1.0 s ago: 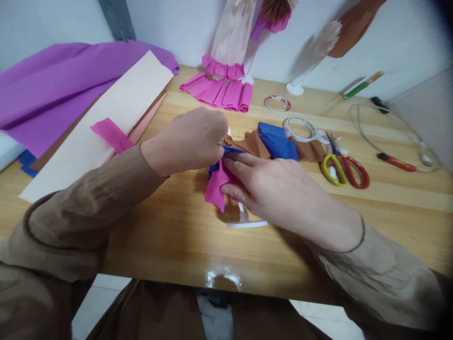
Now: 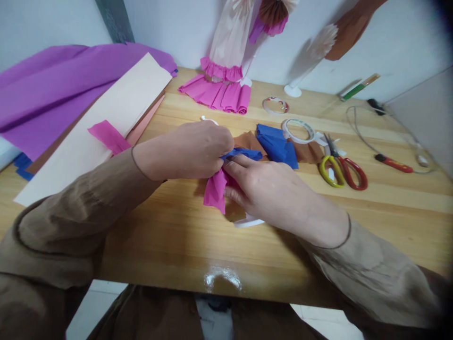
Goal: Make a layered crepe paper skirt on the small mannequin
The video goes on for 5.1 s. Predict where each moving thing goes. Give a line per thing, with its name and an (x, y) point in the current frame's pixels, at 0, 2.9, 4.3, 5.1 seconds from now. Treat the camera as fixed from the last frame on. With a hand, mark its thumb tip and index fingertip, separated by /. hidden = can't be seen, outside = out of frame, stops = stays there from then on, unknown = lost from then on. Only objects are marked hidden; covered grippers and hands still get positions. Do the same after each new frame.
small white mannequin with brown, blue and pink layered skirt: (223, 172) (227, 172) (238, 166) (238, 165)
left hand: (216, 155)/(209, 168) (212, 152)/(218, 164) (235, 189)/(219, 178) (243, 178)/(217, 177)

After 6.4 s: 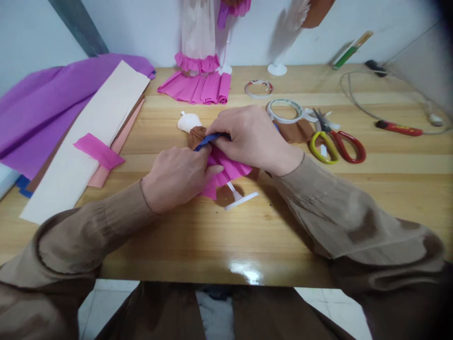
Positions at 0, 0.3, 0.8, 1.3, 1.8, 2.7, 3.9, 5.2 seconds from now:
left hand: (216, 164)/(202, 158) (214, 165)/(200, 162) (213, 166)/(196, 161) (208, 169)/(195, 162) (198, 161)/(194, 168) (201, 163)/(198, 155) (195, 156)/(194, 158) (193, 143)/(196, 142)
right hand: (216, 136)/(203, 140) (217, 138)/(202, 142) (218, 144)/(205, 146) (220, 146)/(207, 148) (219, 146)/(207, 150) (224, 134)/(213, 141) unknown

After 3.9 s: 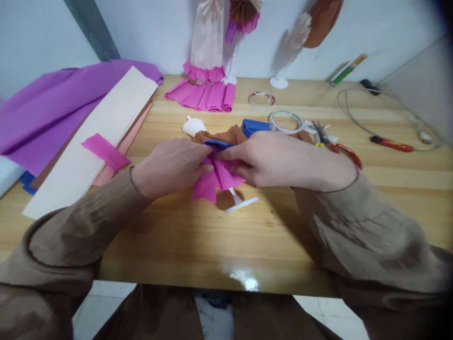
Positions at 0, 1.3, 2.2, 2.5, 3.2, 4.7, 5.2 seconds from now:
left hand: (202, 159)/(200, 162) (201, 147)/(203, 146) (205, 150)/(202, 153) (204, 148)/(201, 150) (203, 148)/(203, 152) (214, 122)/(210, 136) (219, 137)/(222, 133)

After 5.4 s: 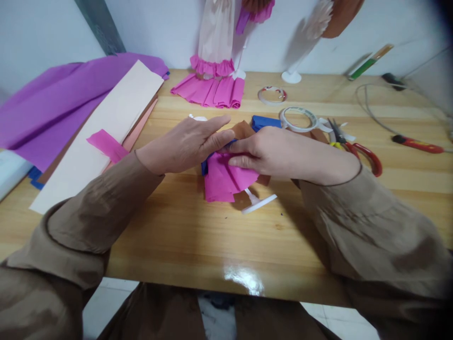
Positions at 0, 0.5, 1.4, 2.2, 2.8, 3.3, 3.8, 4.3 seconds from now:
small white mannequin with brown, blue and pink layered skirt: (224, 161) (225, 159) (227, 160) (232, 161) (235, 162) (238, 168) (239, 162) (235, 165)
left hand: (230, 135)/(230, 133) (233, 130)/(228, 142) (215, 143)/(213, 153) unknown
right hand: (230, 159)/(223, 159) (243, 142)/(240, 154) (243, 147)/(229, 158) (237, 148)/(221, 157) (241, 149)/(222, 162) (251, 145)/(237, 148) (239, 132)/(228, 136) (201, 120)/(207, 124)

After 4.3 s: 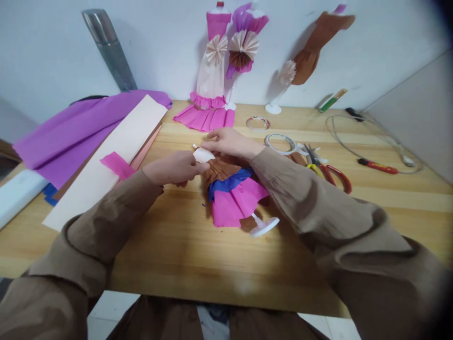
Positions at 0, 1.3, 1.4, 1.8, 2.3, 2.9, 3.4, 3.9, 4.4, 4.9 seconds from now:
small white mannequin with brown, blue and pink layered skirt: (229, 184) (262, 127) (262, 126) (263, 119) (244, 128) (238, 130) (240, 131) (239, 132) (243, 131) (232, 131)
left hand: (209, 166)/(190, 180) (226, 158)/(198, 165) (230, 157)/(208, 162) (240, 145)/(230, 147) (238, 135)/(233, 128) (220, 130)/(217, 124) (237, 148)/(227, 136) (243, 152)/(230, 141) (233, 151)/(226, 142) unknown
right hand: (200, 145)/(205, 148) (302, 71)/(297, 57) unknown

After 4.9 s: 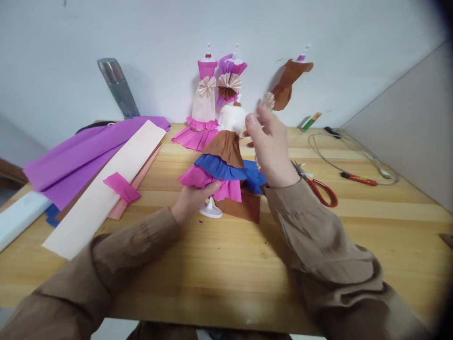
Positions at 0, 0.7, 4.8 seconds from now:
small white mannequin with brown, blue and pink layered skirt: (223, 155) (211, 155) (213, 157)
right hand: (251, 113)/(242, 119) (222, 144)/(217, 143) (232, 133)/(239, 146)

